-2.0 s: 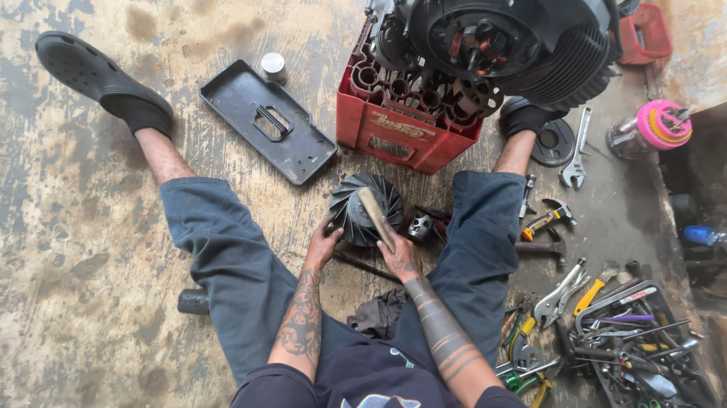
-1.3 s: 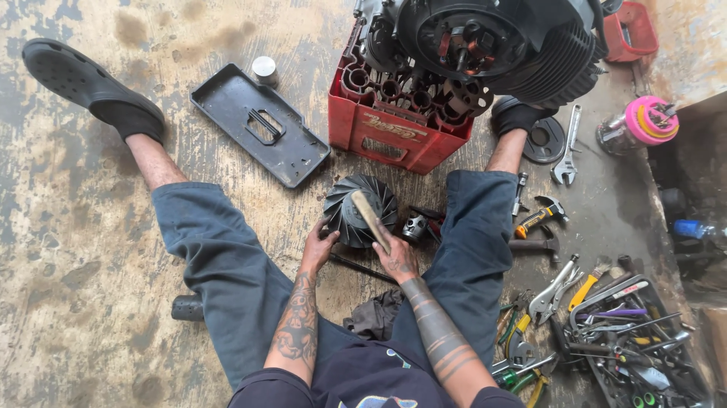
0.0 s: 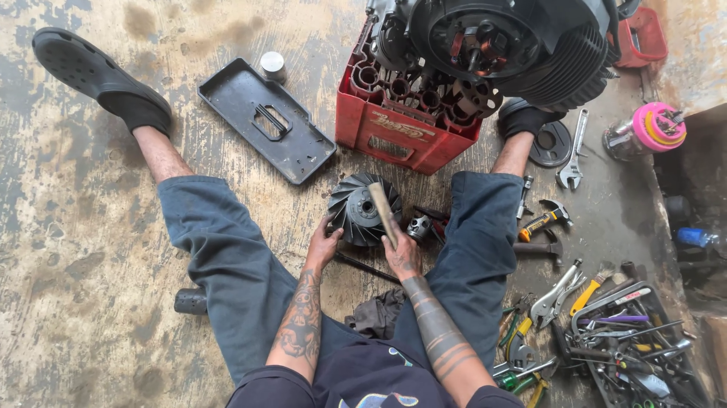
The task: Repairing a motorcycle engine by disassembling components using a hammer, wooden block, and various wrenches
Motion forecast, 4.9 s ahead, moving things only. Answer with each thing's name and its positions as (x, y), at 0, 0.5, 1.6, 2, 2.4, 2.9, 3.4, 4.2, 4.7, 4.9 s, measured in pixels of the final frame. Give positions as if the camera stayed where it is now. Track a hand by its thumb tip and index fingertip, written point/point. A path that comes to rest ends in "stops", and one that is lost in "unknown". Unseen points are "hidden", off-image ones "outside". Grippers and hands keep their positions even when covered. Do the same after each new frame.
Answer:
wooden-handled wire brush: (384, 214) (381, 233) (381, 213) (385, 199) (380, 243) (371, 211) (382, 197) (383, 218) (382, 213) (387, 220)
right hand: (382, 237)/(387, 218) (382, 263)/(385, 235) (370, 244)/(380, 213) (375, 227)/(387, 199) (376, 273)/(383, 243) (366, 242)/(372, 212) (375, 226)/(381, 197) (384, 249)/(388, 221) (380, 243)/(385, 217) (382, 252)/(389, 221)

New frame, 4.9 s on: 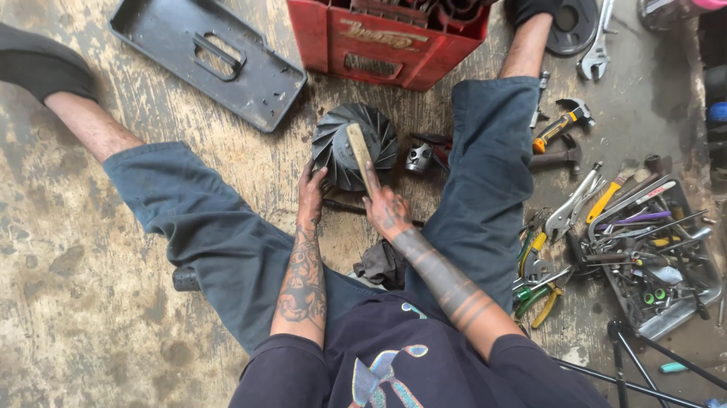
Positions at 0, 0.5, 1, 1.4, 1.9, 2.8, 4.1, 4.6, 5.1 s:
wooden-handled wire brush: (365, 161) (367, 164) (363, 157) (354, 131) (363, 133) (382, 178) (378, 258) (458, 286) (544, 266)
finned flywheel: (354, 146) (353, 150) (343, 149) (340, 155) (342, 161) (344, 175) (364, 215) (449, 207) (449, 207)
left hand: (322, 168)/(312, 158) (322, 168)/(311, 157) (321, 167)/(308, 154) (323, 169)/(312, 160) (330, 172)/(320, 166) (330, 171)/(316, 154) (325, 191)/(315, 175) (365, 219)/(355, 214) (378, 231)/(368, 215)
right hand: (364, 198)/(368, 161) (369, 199)/(372, 165) (363, 193)/(367, 158) (349, 169)/(354, 131) (357, 170)/(363, 132) (369, 214)/(381, 179) (382, 299)/(401, 248) (465, 339)/(474, 267) (544, 306)/(540, 251)

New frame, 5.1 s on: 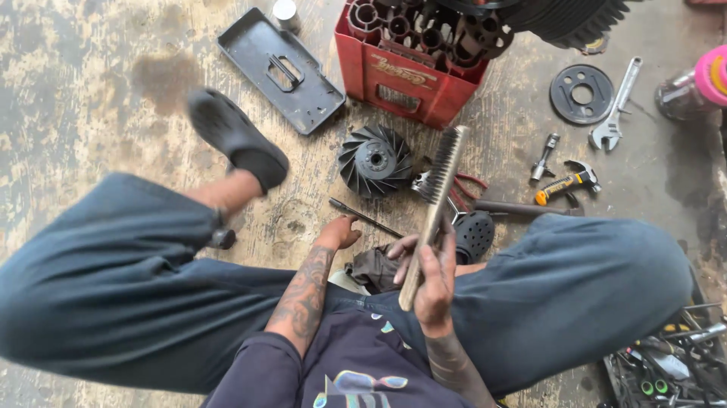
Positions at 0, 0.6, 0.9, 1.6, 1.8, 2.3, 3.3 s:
wooden-handled wire brush: (434, 215) (357, 190) (369, 183) (369, 180) (374, 181) (384, 173) (381, 174)
finned flywheel: (375, 161) (316, 135) (329, 145) (342, 151) (343, 152) (346, 156) (351, 164)
left hand: (359, 232)/(357, 220) (316, 174)/(315, 165) (327, 178)/(324, 179) (331, 175)/(319, 179) (331, 176)/(318, 179) (337, 184)/(317, 179) (338, 192)/(321, 182)
right hand: (426, 248)/(436, 206) (372, 227)/(378, 197) (367, 185)/(386, 178) (363, 180)/(375, 178) (366, 178)/(383, 173) (376, 169)/(388, 172) (376, 171)/(387, 174)

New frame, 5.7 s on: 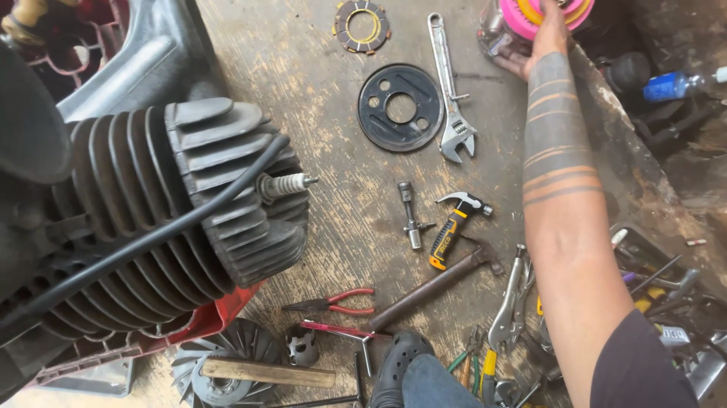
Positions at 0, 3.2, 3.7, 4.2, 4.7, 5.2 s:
clear jar with pink lid: (527, 23) (552, 165) stops
small metal bolt: hidden (624, 190) (601, 259) outside outside outside
right hand: outside/(525, 18) (630, 203)/(661, 176) (594, 260)/(607, 249) outside outside outside

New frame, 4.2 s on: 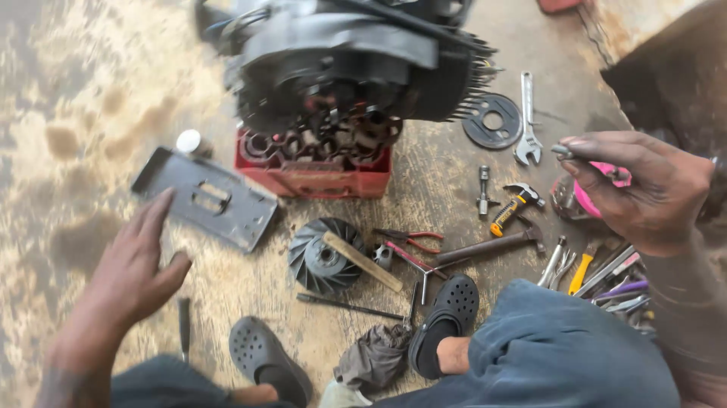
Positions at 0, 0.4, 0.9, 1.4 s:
small metal bolt: (561, 151) (397, 99) (376, 53) (376, 51)
left hand: (188, 256)/(172, 191) (227, 267)/(244, 220) (199, 298)/(222, 245) (203, 299)/(219, 249)
right hand: (570, 162)/(580, 143) (405, 106)/(405, 91) (377, 62)/(378, 55) (370, 61)/(383, 60)

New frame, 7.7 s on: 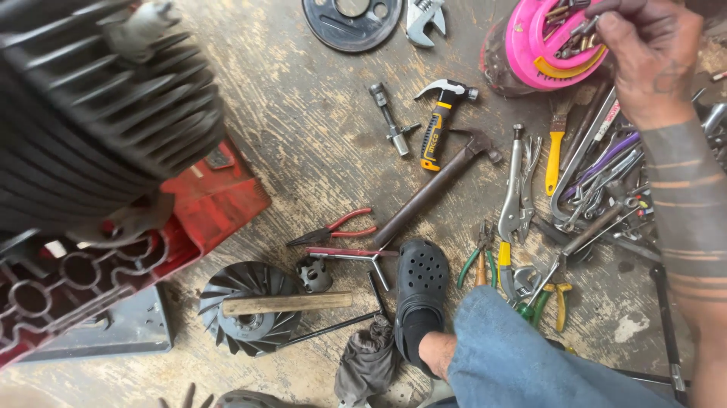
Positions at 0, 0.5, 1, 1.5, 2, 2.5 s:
small metal bolt: (587, 26) (454, 295) outside outside outside outside
left hand: outside/(53, 371) outside outside/(225, 374) (217, 396)/(224, 363) stops
right hand: (600, 21)/(595, 6) (493, 318)/(486, 317) outside outside outside outside

